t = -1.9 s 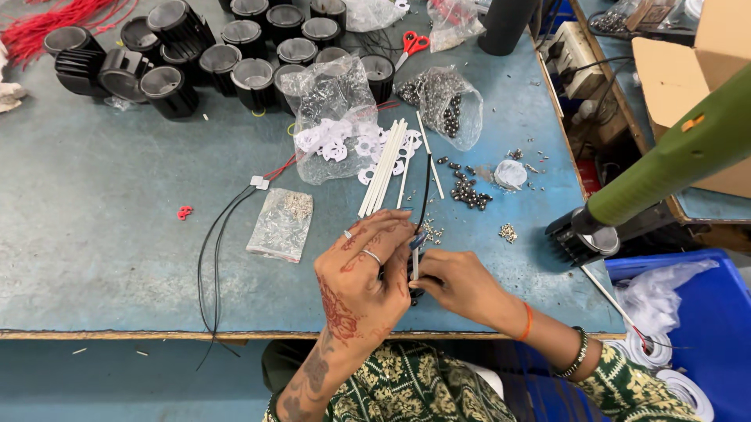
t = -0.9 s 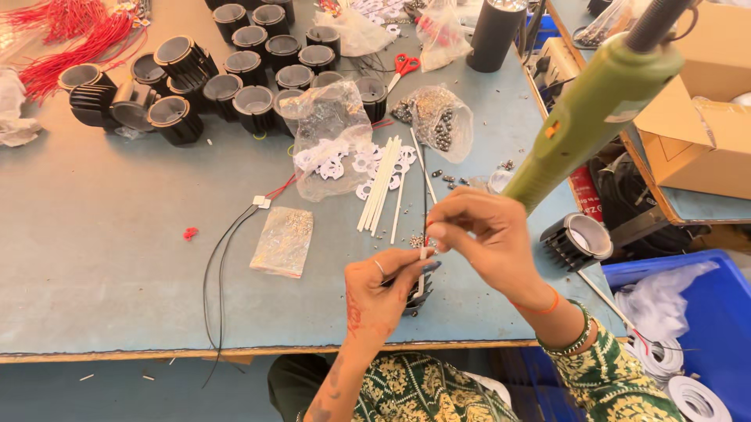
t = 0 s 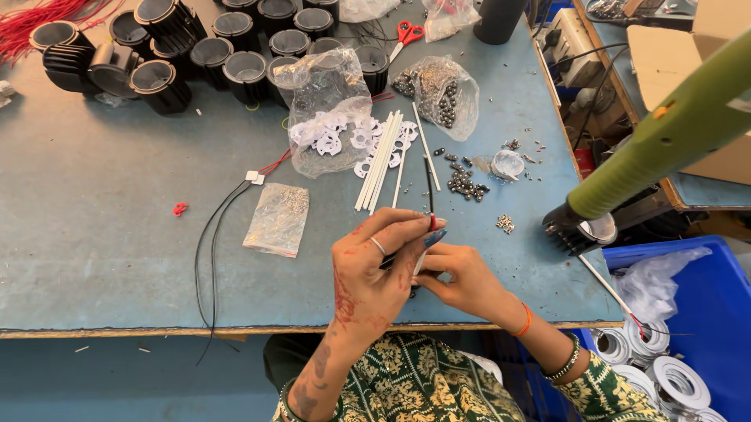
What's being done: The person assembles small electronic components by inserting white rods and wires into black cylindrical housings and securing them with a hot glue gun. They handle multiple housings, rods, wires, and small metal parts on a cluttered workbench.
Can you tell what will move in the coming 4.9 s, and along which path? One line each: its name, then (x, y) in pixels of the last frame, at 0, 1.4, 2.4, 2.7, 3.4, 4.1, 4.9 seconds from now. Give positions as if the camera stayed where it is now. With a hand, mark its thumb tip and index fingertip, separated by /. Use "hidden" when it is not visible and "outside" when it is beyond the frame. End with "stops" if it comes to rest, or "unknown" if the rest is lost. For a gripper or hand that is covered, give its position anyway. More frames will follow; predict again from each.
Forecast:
black finned cylindrical housing: (411, 279) (407, 268) (364, 274) (373, 274) (379, 276) (392, 280) (386, 277)
white sleeve with red and black wires: (420, 258) (391, 228) (373, 205) (397, 215) (405, 217) stops
left hand: (422, 234)/(431, 222) (431, 291)/(413, 249) (324, 301)/(341, 263) (331, 292)/(355, 266) (341, 291)/(358, 270) (357, 304)/(364, 264) (343, 298)/(359, 265)
right hand: (417, 281)/(416, 272) (425, 227)/(403, 220) (386, 287)/(403, 264) (392, 295)/(383, 286) (407, 285)/(423, 268) (407, 277)/(420, 250) (399, 283)/(405, 242)

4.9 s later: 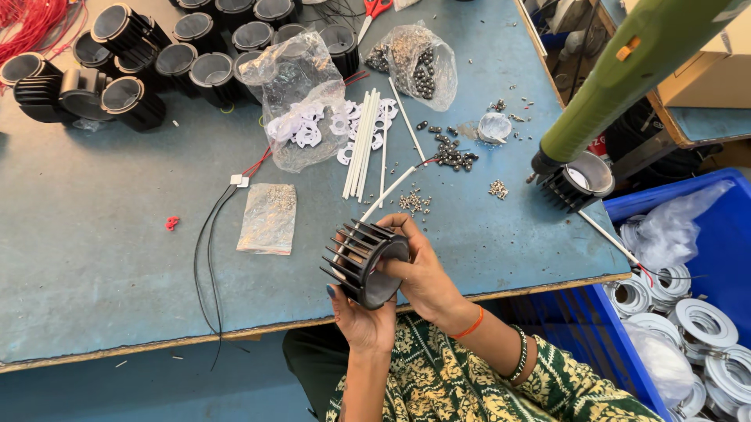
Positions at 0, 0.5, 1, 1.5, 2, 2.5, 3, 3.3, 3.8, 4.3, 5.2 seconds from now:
black finned cylindrical housing: (367, 264) (368, 265) (369, 272) (377, 271) (377, 268) (370, 268) (371, 271) (374, 274) (377, 270) (430, 272) (419, 258)
white sleeve with red and black wires: (384, 197) (382, 196) (383, 203) (397, 205) (393, 201) (394, 203) (419, 204) (432, 205) (396, 220) (406, 231) (400, 226)
left hand: (330, 289)/(345, 254) (331, 295)/(347, 258) (331, 298)/(340, 253) (336, 296)/(355, 254) (339, 292)/(359, 263) (329, 290)/(350, 263) (332, 292)/(352, 255) (334, 289)/(357, 248) (336, 279)/(358, 253) (451, 297)/(435, 257) (443, 285)/(425, 241)
right hand: (379, 268)/(382, 227) (376, 272)/(382, 231) (378, 279)/(384, 229) (390, 271)/(393, 234) (389, 271)/(392, 231) (382, 280)/(382, 229) (374, 284)/(375, 231) (376, 286)/(382, 238) (423, 247)/(414, 221) (483, 192)/(479, 186) (467, 227)/(464, 223)

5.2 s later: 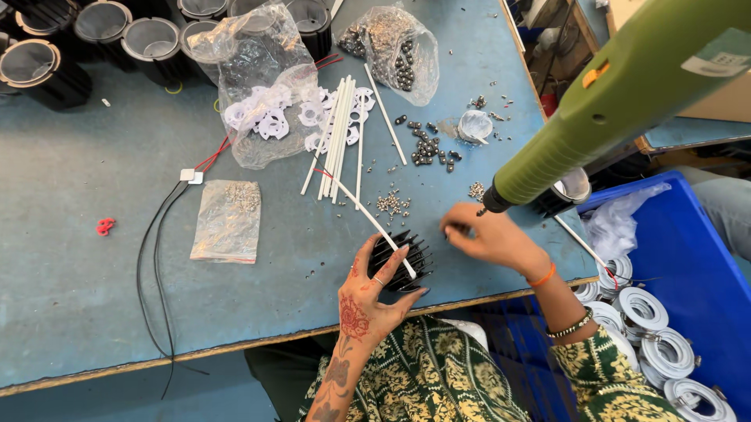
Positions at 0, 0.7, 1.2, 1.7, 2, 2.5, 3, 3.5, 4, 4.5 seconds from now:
white sleeve with red and black wires: (378, 227) (374, 225) (378, 219) (378, 219) (378, 217) (381, 215) (374, 209) stops
green electric screwdriver: (616, 94) (616, 94) (616, 94) (616, 94) (616, 94) (616, 94) (616, 94) (616, 94) (606, 121) (565, 225)
small dark metal clip: (447, 230) (438, 234) (434, 244) (414, 266) (409, 268) (406, 272) (407, 265) (404, 269) (403, 269) hidden
left hand: (422, 291)/(406, 246) (417, 291)/(405, 246) (416, 291)/(408, 246) (415, 293)/(408, 245) (416, 292)/(408, 246) (419, 294)/(410, 244) (405, 278)/(405, 263) (394, 274)/(400, 270) (393, 277)/(398, 267) (399, 275)/(400, 269)
right hand: (447, 229)/(444, 225) (443, 242)/(440, 234) (440, 245)/(438, 240) (426, 269)/(418, 259) (423, 269)/(414, 261) (424, 275)/(408, 271) (418, 270)/(417, 260) (516, 220)/(583, 199) (645, 180)/(571, 115) (590, 292)/(487, 225)

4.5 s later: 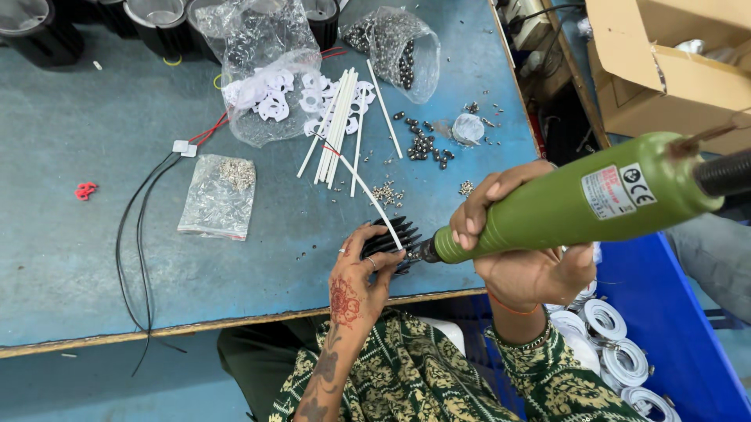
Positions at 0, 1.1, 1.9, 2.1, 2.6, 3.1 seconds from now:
green electric screwdriver: (569, 205) (543, 201) (541, 214) (520, 186) (519, 185) (533, 167)
right hand: (599, 253)/(501, 202) (572, 245)/(476, 209) (574, 253)/(473, 216) (552, 215)/(458, 199) (558, 218)/(460, 197) (573, 195)/(478, 171)

